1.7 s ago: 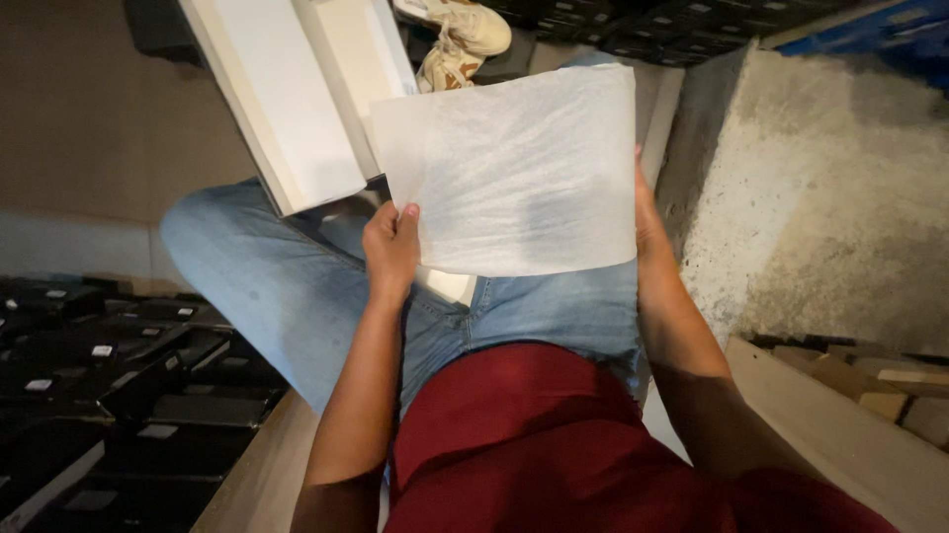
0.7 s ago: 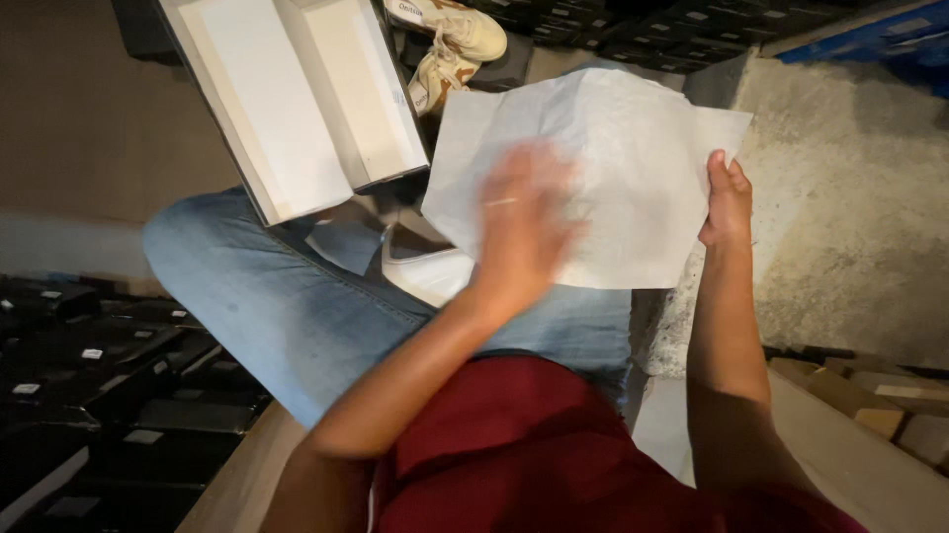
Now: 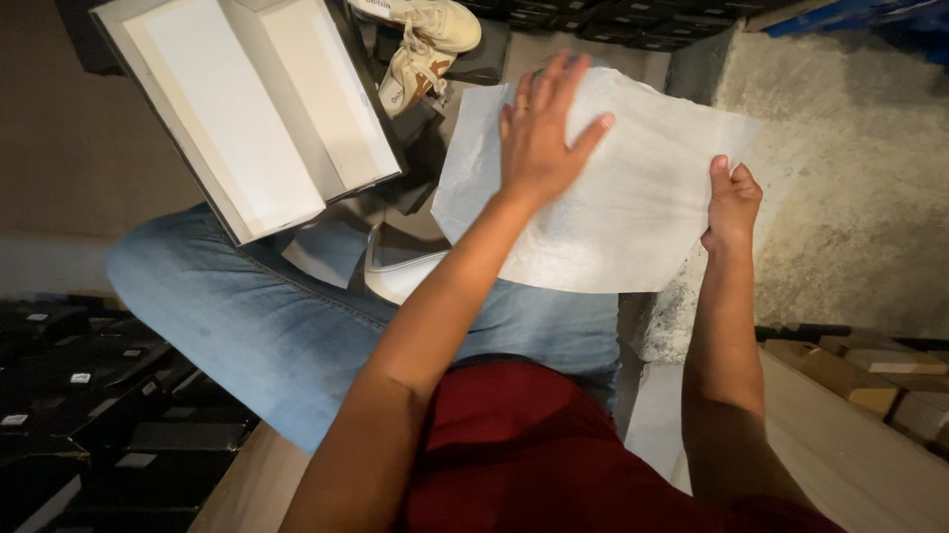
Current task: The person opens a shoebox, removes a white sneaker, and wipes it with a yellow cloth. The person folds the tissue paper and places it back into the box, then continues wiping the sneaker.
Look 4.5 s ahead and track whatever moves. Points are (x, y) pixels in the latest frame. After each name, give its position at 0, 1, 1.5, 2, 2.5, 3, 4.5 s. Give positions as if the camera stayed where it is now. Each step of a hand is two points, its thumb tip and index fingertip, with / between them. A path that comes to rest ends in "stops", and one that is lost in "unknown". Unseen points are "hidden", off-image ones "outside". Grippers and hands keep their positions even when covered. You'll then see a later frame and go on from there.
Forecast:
white tissue paper sheet: (596, 181) (642, 168) (642, 174) (580, 167) (479, 186) (451, 195) (417, 208)
left hand: (612, 120)/(585, 62) (617, 227)/(615, 160) (510, 157)/(505, 137) (443, 140)/(450, 143) (331, 208)/(344, 198) (291, 217)/(294, 210) (227, 247)/(236, 239)
right hand: (721, 153)/(735, 194) (818, 185)/(826, 235) (787, 192)/(789, 236) (768, 166)/(756, 192) (521, 172)/(530, 116) (642, 100)/(626, 77) (620, 178)/(626, 171)

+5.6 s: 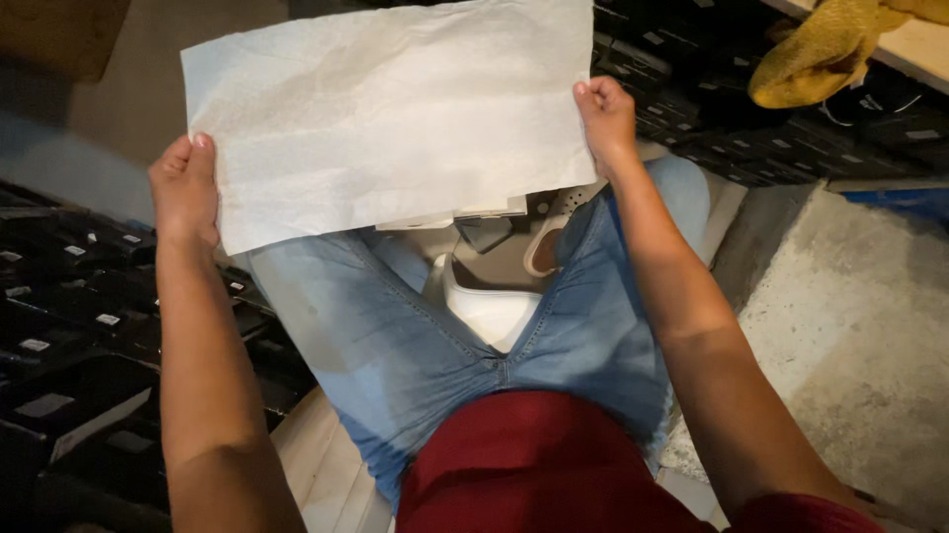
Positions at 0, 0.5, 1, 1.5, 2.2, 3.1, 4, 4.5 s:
white tissue paper sheet: (391, 121) (406, 132) (412, 133) (421, 121) (432, 126) (428, 127) (437, 126) (436, 126)
left hand: (205, 135)/(226, 141) (205, 98)/(177, 81) (534, 86)/(505, 42) (526, 87)/(506, 55) (490, 101)/(498, 88) (516, 102)/(503, 81) (524, 82)/(518, 52) (505, 76)/(508, 43)
right hand: (576, 81)/(577, 92) (567, 107)/(572, 125) (564, 114)/(570, 128) (554, 143)/(554, 148) (534, 159)/(539, 162) (544, 147)/(529, 157) (541, 157)/(526, 154) (552, 163)/(527, 155)

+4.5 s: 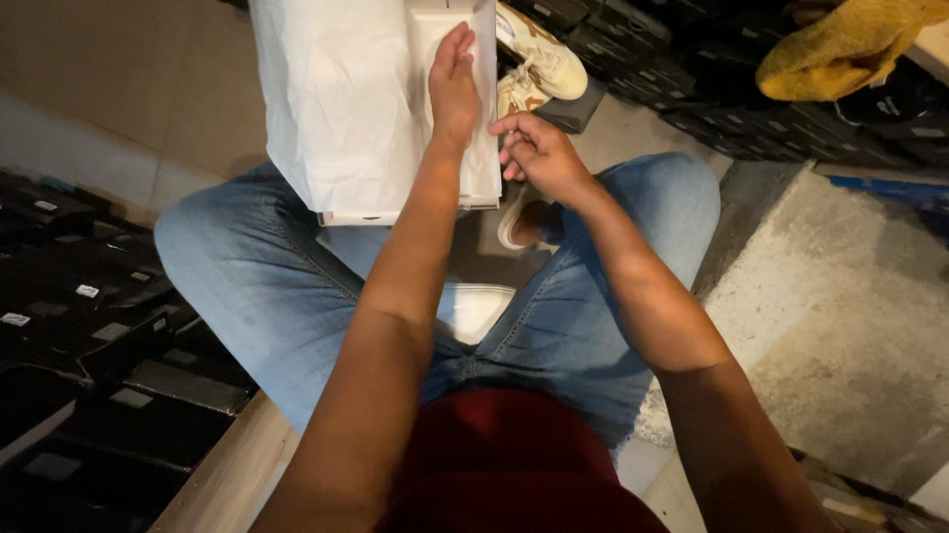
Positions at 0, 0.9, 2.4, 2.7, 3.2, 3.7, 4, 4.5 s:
left hand: (466, 43)/outside (471, 129)/(480, 109) (476, 193)/(470, 184) (483, 205)/(471, 176) (481, 215)/(476, 187) (477, 211)/(474, 163) (474, 191)/(459, 162) (258, 165)/(250, 172)
right hand: (519, 150)/(491, 138) (515, 150)/(487, 138) (450, 115)/(415, 86) (457, 104)/(416, 30) (447, 109)/(449, 25) (419, 87)/(415, 26) (443, 79)/(412, 43) (423, 97)/(407, 49)

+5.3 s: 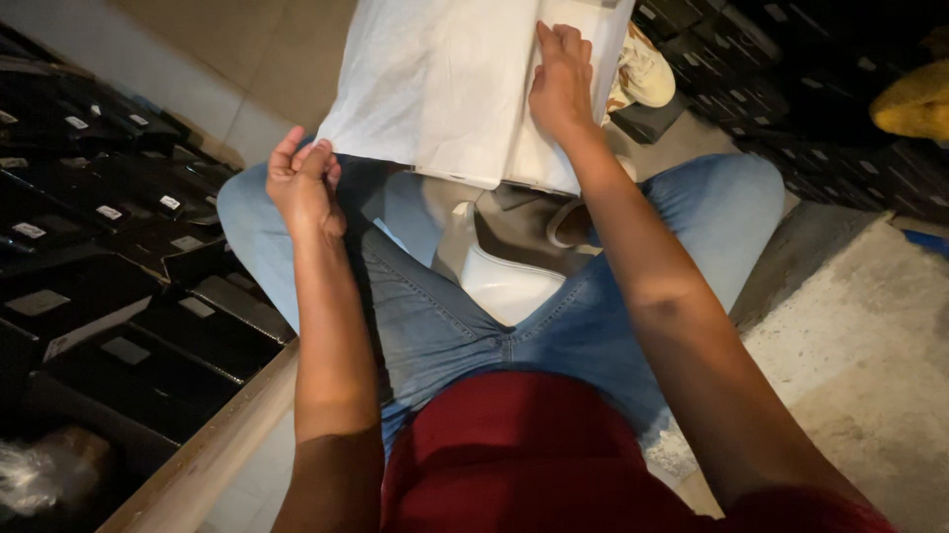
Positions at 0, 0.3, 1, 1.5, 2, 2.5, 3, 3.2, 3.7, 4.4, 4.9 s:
white tissue paper sheet: (467, 81) (468, 82) (490, 74) (495, 82) (494, 83) (491, 78) (496, 69) (489, 64) (463, 49) outside outside
open shoebox with white interior: (519, 92) (519, 92) (519, 92) (519, 92) (519, 92) (519, 92) (526, 84) (516, 79) (481, 60) outside outside
left hand: (324, 146)/(301, 135) (327, 155)/(301, 143) (557, 170)/(557, 165) (563, 178)/(563, 153) (562, 179)/(556, 159) (546, 178)/(541, 164) (564, 215)/(570, 199) (557, 199)/(565, 196) (544, 190)/(555, 188) (449, 78)/(449, 81) (484, 21)/(489, 24)
right hand: (545, 69)/(538, 10) (536, 72)/(533, 54) (557, 20)/outside (553, 49)/(576, 11) (558, 49)/(578, 5) (556, 78)/(534, 40) (573, 41)/outside (653, 44)/outside (666, 109)/(673, 88) (644, 111)/(646, 98) (641, 120)/(644, 109)

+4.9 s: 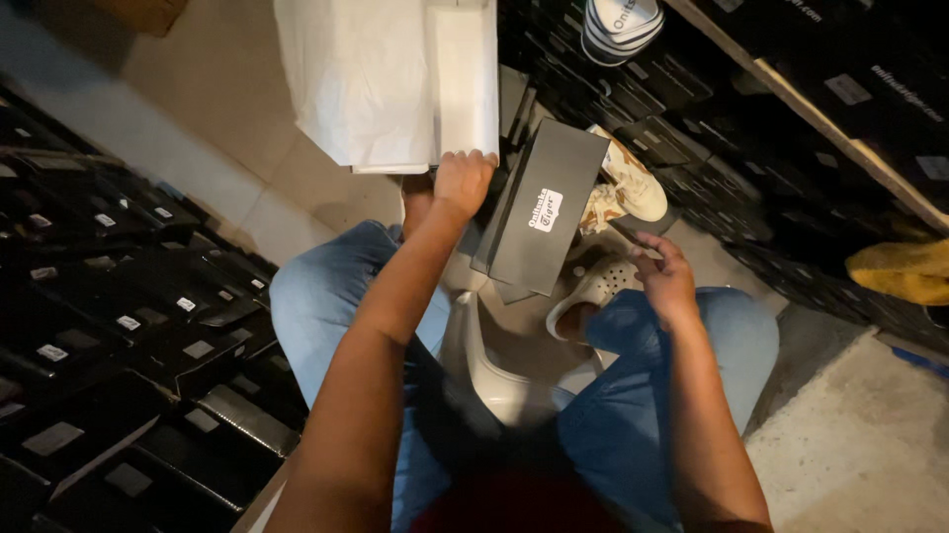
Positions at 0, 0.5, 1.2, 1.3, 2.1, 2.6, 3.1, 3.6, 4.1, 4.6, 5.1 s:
white tissue paper sheet: (397, 77) (413, 86) (413, 90) (412, 91) (423, 104) (421, 100) (413, 101) stops
open shoebox with white interior: (424, 80) (428, 87) (424, 91) (424, 93) (438, 106) (432, 101) stops
cream sneaker with tan stripes: (630, 178) (630, 178) (630, 178) (630, 178) (630, 178) (630, 178) (630, 178) (621, 169) (650, 186) (566, 184) (563, 193)
cream sneaker with tan stripes: (601, 207) (601, 207) (601, 207) (601, 207) (601, 207) (601, 207) (601, 207) (601, 207) (601, 207) (601, 207) (624, 194)
left hand: (493, 163)/(498, 163) (497, 160)/(507, 160) (490, 159)/(500, 152) (489, 159)/(499, 152) (501, 179)/(505, 179) (488, 174)/(499, 164) (553, 243)/(556, 231) (584, 244)/(592, 237) (579, 216)/(582, 205) (549, 250)/(545, 173) (536, 250)/(529, 186)
right hand: (637, 256)/(640, 244) (637, 261)/(639, 247) (639, 263)/(642, 247) (641, 264)/(643, 249) (641, 263)/(643, 246) (643, 263)/(647, 246) (640, 222)/(625, 216) (656, 134)/(628, 170) (663, 197)/(648, 209) (561, 213)/(564, 230) (581, 197)/(585, 220)

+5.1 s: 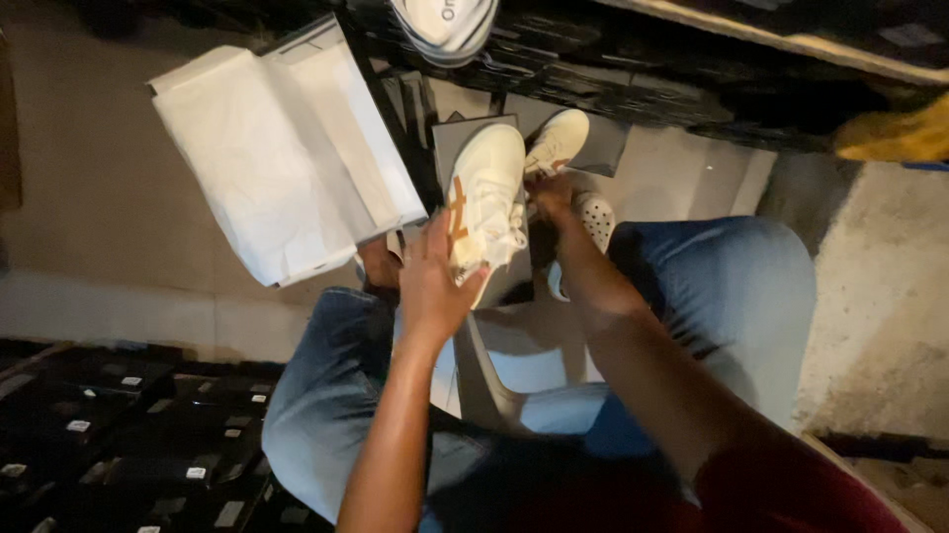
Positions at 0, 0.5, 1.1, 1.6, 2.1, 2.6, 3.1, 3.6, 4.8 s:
cream sneaker with tan stripes: (485, 204) (485, 214) (536, 437) stops
cream sneaker with tan stripes: (553, 148) (554, 160) (613, 253) (581, 371) (559, 338) (574, 355) (571, 345) (516, 371) (577, 361)
left hand: (486, 278)/(446, 216) (472, 274)/(444, 216) (581, 383)/(540, 329) (582, 427)/(544, 371) (562, 417)/(529, 357) (545, 392)/(537, 358) (562, 414)/(544, 362) (537, 407)/(528, 392) (574, 413)/(573, 388)
right hand: (511, 174)/(527, 192) (543, 216)/(551, 219) (645, 312)/(635, 279) (593, 412)/(655, 356) (614, 373)/(600, 351) (621, 393)/(614, 389) (588, 434)/(594, 432) (559, 455)/(562, 438) (676, 340)/(665, 340)

